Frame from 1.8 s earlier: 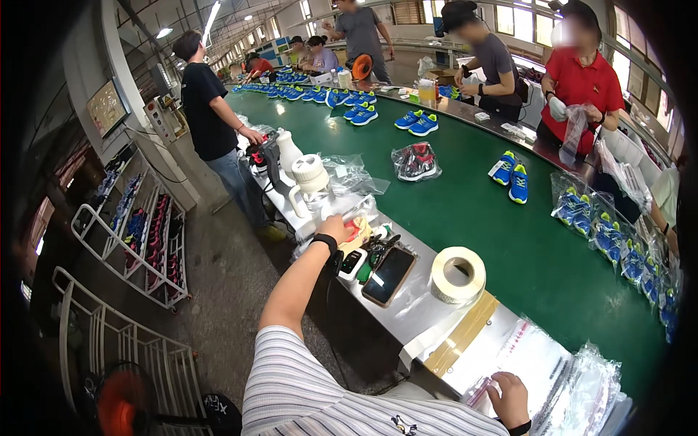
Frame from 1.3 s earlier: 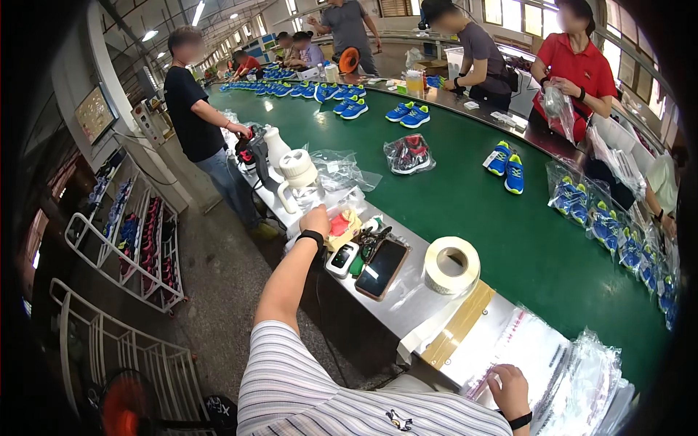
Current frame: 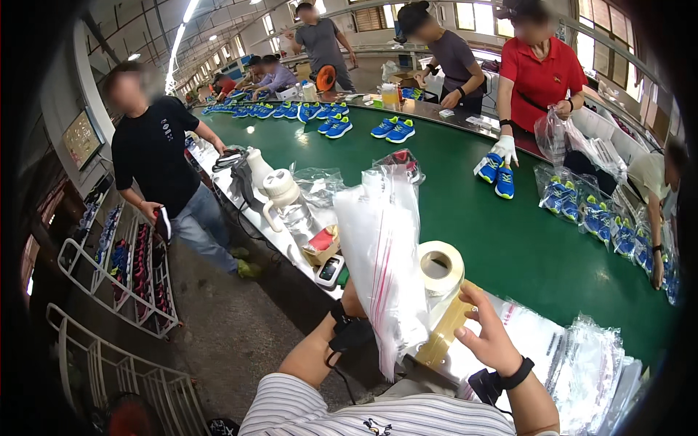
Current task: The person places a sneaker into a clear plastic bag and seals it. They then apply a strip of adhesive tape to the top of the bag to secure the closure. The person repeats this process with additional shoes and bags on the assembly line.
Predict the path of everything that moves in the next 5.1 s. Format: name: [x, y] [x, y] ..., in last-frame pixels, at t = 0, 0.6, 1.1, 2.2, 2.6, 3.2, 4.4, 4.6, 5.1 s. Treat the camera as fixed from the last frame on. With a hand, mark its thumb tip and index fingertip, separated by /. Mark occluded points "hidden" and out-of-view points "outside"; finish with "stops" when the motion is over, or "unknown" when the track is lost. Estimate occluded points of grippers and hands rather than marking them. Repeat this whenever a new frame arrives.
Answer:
bundle of folded clear plastic bags: [382, 262] [433, 295] [425, 296] [301, 224] [293, 236] [293, 233] stops
crumpled clear plastic bag: [318, 183] [318, 183] [318, 183] [318, 183] [318, 183] [318, 183] [318, 158] [272, 113] [272, 113]
left hand: [389, 274]/[395, 261] [448, 316]/[453, 300] [428, 323]/[429, 303] [304, 227]/[302, 220] [324, 231]/[311, 227] [318, 229]/[308, 228] [326, 174]/[303, 156] [341, 180]/[328, 168] outside
right hand: [452, 334]/[467, 291] [461, 302]/[455, 293] [467, 308]/[463, 300] [499, 331]/[492, 335] [481, 341]/[480, 346] [476, 342]/[477, 345] [468, 346]/[471, 346] [475, 351]/[478, 351] [493, 364]/[495, 363]

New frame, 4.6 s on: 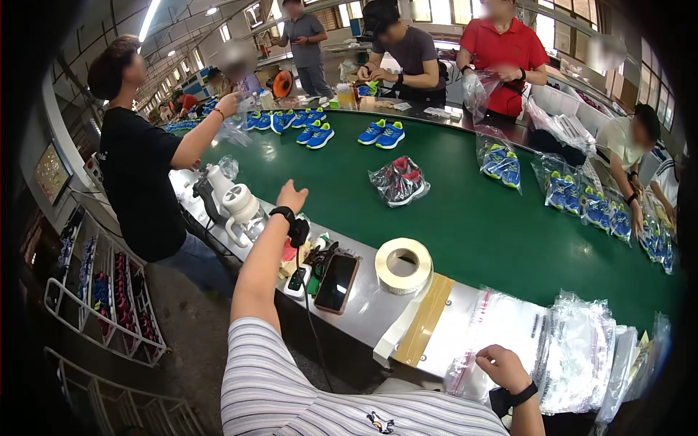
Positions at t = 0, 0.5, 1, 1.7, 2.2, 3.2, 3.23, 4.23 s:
left hand: [311, 191]/[297, 179] outside outside [355, 336]/[372, 346] [395, 383]/[402, 382] [405, 385]/[407, 380] [415, 402]/[418, 403] [402, 366]/[404, 361]
right hand: [478, 361]/[480, 360] [498, 372]/[499, 370] [484, 395]/[487, 389] [487, 417]/[489, 411] [437, 392]/[436, 386] [433, 397]/[437, 398] [431, 393]/[436, 395] [417, 388]/[423, 384]

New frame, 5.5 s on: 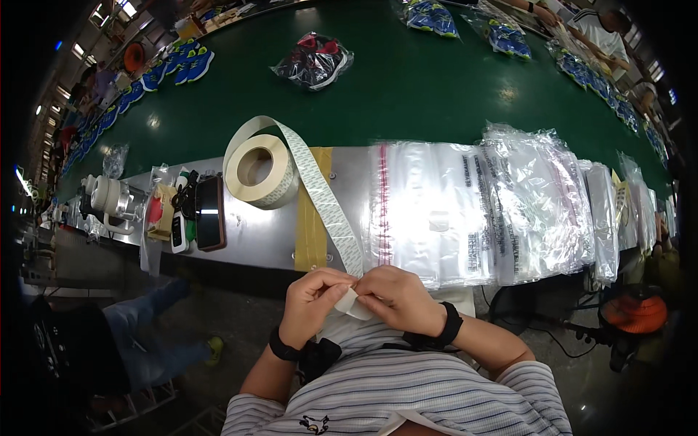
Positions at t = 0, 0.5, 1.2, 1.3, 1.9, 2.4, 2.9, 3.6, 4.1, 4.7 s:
clear bag with red seal strip: [431, 215] [431, 211] [536, 208] [538, 204] [538, 204] [538, 204] [538, 204] [538, 204] hidden hidden
clear bag with red seal strip: hidden hidden [438, 207] [438, 207] [438, 207] [438, 207] [437, 198] [439, 208] [533, 198] [536, 204]
small white sticker: hidden hidden hidden hidden [378, 234] [378, 235] [421, 217] hidden hidden hidden
left hand: [341, 286]/[349, 283] [397, 304]/[392, 254] [391, 306]/[385, 260] [390, 297]/[387, 259] [357, 223]/[385, 229] [359, 224]/[376, 242] [409, 196]/[444, 218] [366, 225]/[399, 222] [328, 279]/[274, 272] [305, 259]/[340, 254]
right hand: [363, 299]/[361, 293] [413, 241]/[424, 235] [597, 260]/[595, 261] [532, 258]/[539, 250] [422, 218]/[436, 216] [403, 224]/[424, 216] [428, 221]/[429, 220] [442, 248]/[449, 226] [531, 245]/[544, 227] [344, 303]/[333, 288]

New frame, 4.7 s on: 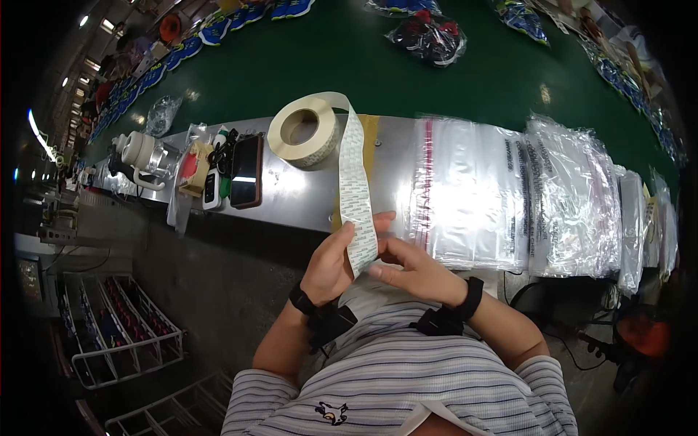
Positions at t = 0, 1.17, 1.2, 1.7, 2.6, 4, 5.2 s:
clear bag with red seal strip: [471, 194] [471, 194] [471, 194] [470, 189] [499, 191] [573, 201] [573, 201]
left hand: [343, 221]/[378, 220] [379, 215]/[385, 196] [406, 235]/[408, 205] [451, 204]/[469, 206] [421, 202]/[434, 197] [395, 258]/[394, 251] [440, 230]/[442, 215]
right hand: [378, 269]/[368, 253] [434, 238]/[442, 225] [442, 224]/[454, 213] [486, 211]/[485, 212] [568, 215]/[559, 210] [403, 262]/[402, 255] [490, 209]/[492, 207]

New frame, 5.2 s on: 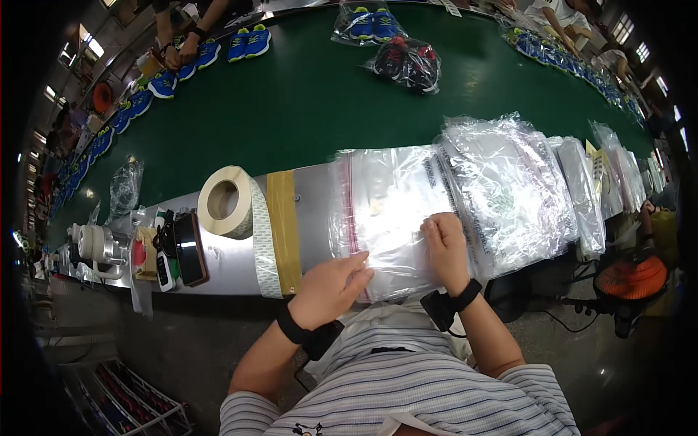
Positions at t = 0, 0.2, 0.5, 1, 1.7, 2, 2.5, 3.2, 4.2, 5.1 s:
roll of sticker labels: [228, 202] [228, 202] [228, 202] [228, 202] [228, 202] [228, 202] [235, 202] [242, 193] [247, 185] [247, 185]
clear bag with red seal strip: [398, 218] [397, 207] [397, 211] [399, 217] [508, 196] stops
left hand: [370, 269]/[372, 251] [405, 207]/[430, 217] [422, 207]/[428, 211] [334, 260]/[350, 279] [318, 295]/[324, 313] [287, 305]/[278, 294] [310, 280]/[315, 275] [317, 285]/[318, 283] [352, 297]/[353, 258] [374, 197]/[402, 207]
right hand: [421, 230]/[423, 227] [427, 228]/[422, 230] [452, 224]/[443, 223] [389, 276]/[386, 269] [569, 238]/[574, 242] [464, 240]/[471, 227] [322, 295]/[327, 289] [321, 286]/[326, 278] [379, 229]/[388, 221] [381, 228]/[383, 226]

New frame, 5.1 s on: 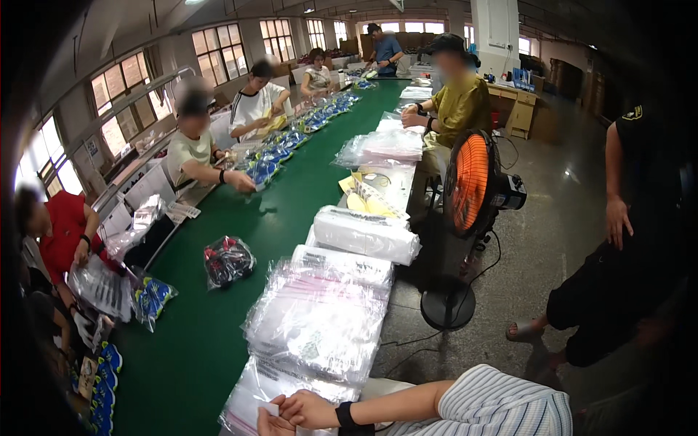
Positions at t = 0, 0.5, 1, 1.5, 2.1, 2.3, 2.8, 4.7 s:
clear bag with red seal strip: [286, 398] [290, 392] [271, 420] [302, 339] [278, 374] stops
clear bag with red seal strip: hidden hidden hidden [287, 411] [287, 411] [287, 411] [287, 411] [262, 404]
left hand: [256, 416]/[275, 404] [253, 412]/[272, 402] outside outside outside outside outside [268, 406]/[283, 398]
right hand: [291, 417]/[291, 415] outside/[284, 426] [305, 393]/[300, 393] [331, 341]/[317, 316] outside outside outside [295, 396]/[293, 398]

